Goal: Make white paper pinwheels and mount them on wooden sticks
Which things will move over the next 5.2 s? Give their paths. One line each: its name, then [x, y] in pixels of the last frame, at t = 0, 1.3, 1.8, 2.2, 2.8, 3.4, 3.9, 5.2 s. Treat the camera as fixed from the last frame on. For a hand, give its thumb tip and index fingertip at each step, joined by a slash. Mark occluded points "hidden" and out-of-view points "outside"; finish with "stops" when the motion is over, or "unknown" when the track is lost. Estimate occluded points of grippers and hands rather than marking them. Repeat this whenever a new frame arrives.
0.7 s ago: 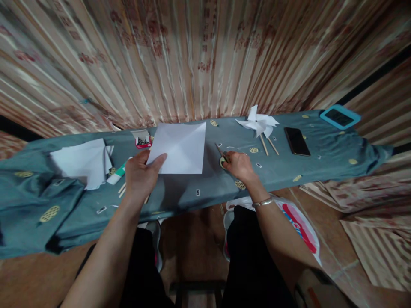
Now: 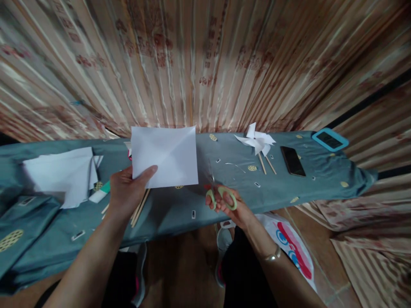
creased white paper square: [164, 156] [175, 163] [176, 163] [176, 163] [176, 164] [176, 164] [176, 164] [182, 171]
scissors with pale green handles: [216, 192] [209, 205] stops
left hand: [157, 167]/[153, 165] [166, 177]/[163, 173] [167, 176]/[163, 172] [166, 176]/[164, 172] [167, 176]/[164, 168] [166, 177]/[163, 170] [166, 177]/[163, 169] [172, 181]/[170, 179]
right hand: [223, 194]/[206, 191] [211, 224]/[199, 208] [212, 224]/[198, 208] [211, 224]/[198, 208] [210, 226]/[198, 208] [207, 227]/[198, 211] [206, 226]/[199, 211] [205, 226]/[204, 217]

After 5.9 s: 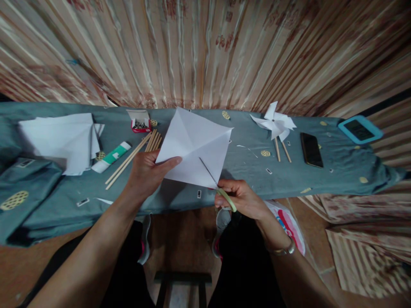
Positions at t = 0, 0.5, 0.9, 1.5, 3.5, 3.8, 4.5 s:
creased white paper square: [194, 149] [197, 151] [196, 151] [191, 147] [192, 145] [178, 137] [175, 136]
scissors with pale green handles: [217, 186] [218, 186] [218, 186] [217, 190] [223, 165] [219, 168] [213, 188]
left hand: [183, 159]/[179, 158] [185, 162]/[182, 158] [185, 161]/[183, 159] [179, 157]/[175, 157] [192, 162]/[192, 155] [171, 151]/[172, 150] [171, 151]/[166, 149]
right hand: [212, 207]/[215, 201] [212, 206]/[213, 201] [212, 205]/[214, 201] [211, 210]/[210, 200] [210, 163]/[214, 157] [206, 177]/[208, 169] [207, 204]/[205, 198]

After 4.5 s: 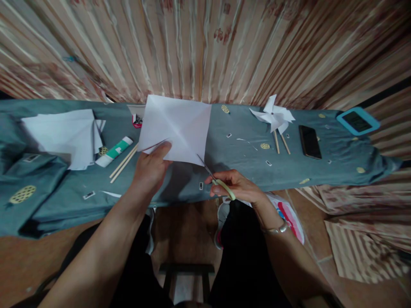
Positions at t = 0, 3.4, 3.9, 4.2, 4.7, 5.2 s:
creased white paper square: [176, 128] hidden [181, 135] [181, 134] [185, 137] [189, 142]

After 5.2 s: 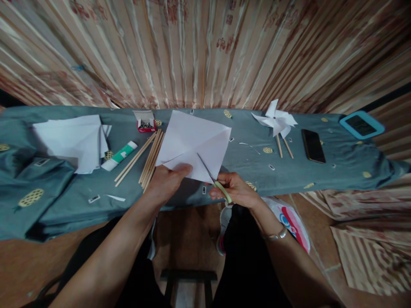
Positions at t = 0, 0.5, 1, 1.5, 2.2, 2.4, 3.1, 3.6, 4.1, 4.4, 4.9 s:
creased white paper square: [193, 146] [195, 147] [194, 147] [180, 138] [208, 167] [210, 161] [196, 146] [177, 129] [182, 132] stops
scissors with pale green handles: [215, 181] [215, 181] [214, 180] [222, 185] [247, 154] [249, 151] [236, 156] [225, 175] [219, 181] stops
left hand: [194, 164]/[190, 159] [192, 166]/[192, 163] [193, 165]/[190, 165] [181, 156]/[177, 149] [201, 181]/[198, 176] [203, 170]/[200, 163] [186, 148]/[194, 146] [160, 137]/[163, 128] [165, 139]/[172, 132] stops
right hand: [207, 200]/[208, 191] [206, 199]/[208, 192] [206, 200]/[209, 191] [219, 203]/[214, 194] [232, 164]/[233, 157] [234, 160]/[235, 155] [218, 161]/[224, 155] [225, 184]/[212, 183] [219, 194]/[208, 190] [217, 194]/[208, 191] [214, 198]/[209, 191]

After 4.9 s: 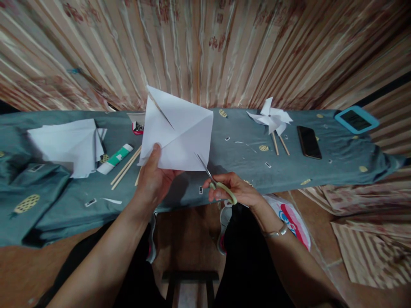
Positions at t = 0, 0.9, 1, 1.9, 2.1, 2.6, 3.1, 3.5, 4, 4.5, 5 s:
creased white paper square: [177, 133] [176, 132] [176, 132] [181, 137] [180, 136] [187, 142] [188, 142] [189, 144] [192, 145] [191, 145] [189, 142]
left hand: [159, 144]/[165, 133] [156, 144]/[163, 134] [156, 144]/[163, 134] [163, 145]/[165, 136] [163, 146]/[165, 136] [172, 148]/[176, 141] [172, 148]/[177, 144] [175, 149]/[179, 146] [177, 150]/[180, 148] [176, 151]/[179, 147] [173, 149]/[178, 146]

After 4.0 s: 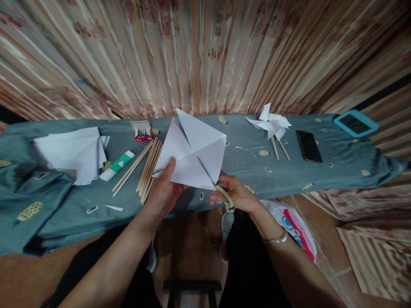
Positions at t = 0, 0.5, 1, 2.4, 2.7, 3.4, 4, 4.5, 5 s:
creased white paper square: [192, 151] [191, 151] [189, 149] [206, 173] [208, 178] [196, 150] [170, 144] stops
scissors with pale green handles: [215, 186] [214, 186] [214, 185] [249, 155] [243, 159] [232, 155] [214, 176] [207, 188] [206, 188]
left hand: [178, 157]/[181, 154] [177, 157]/[179, 154] [174, 156]/[179, 153] [190, 170]/[190, 167] unknown
right hand: [206, 203]/[208, 191] [205, 204]/[208, 197] [204, 204]/[208, 196] [232, 168]/[237, 156] [231, 173]/[232, 164] [216, 162]/[222, 155] [202, 188]/[204, 181] [199, 205]/[202, 201] [198, 206]/[201, 201]

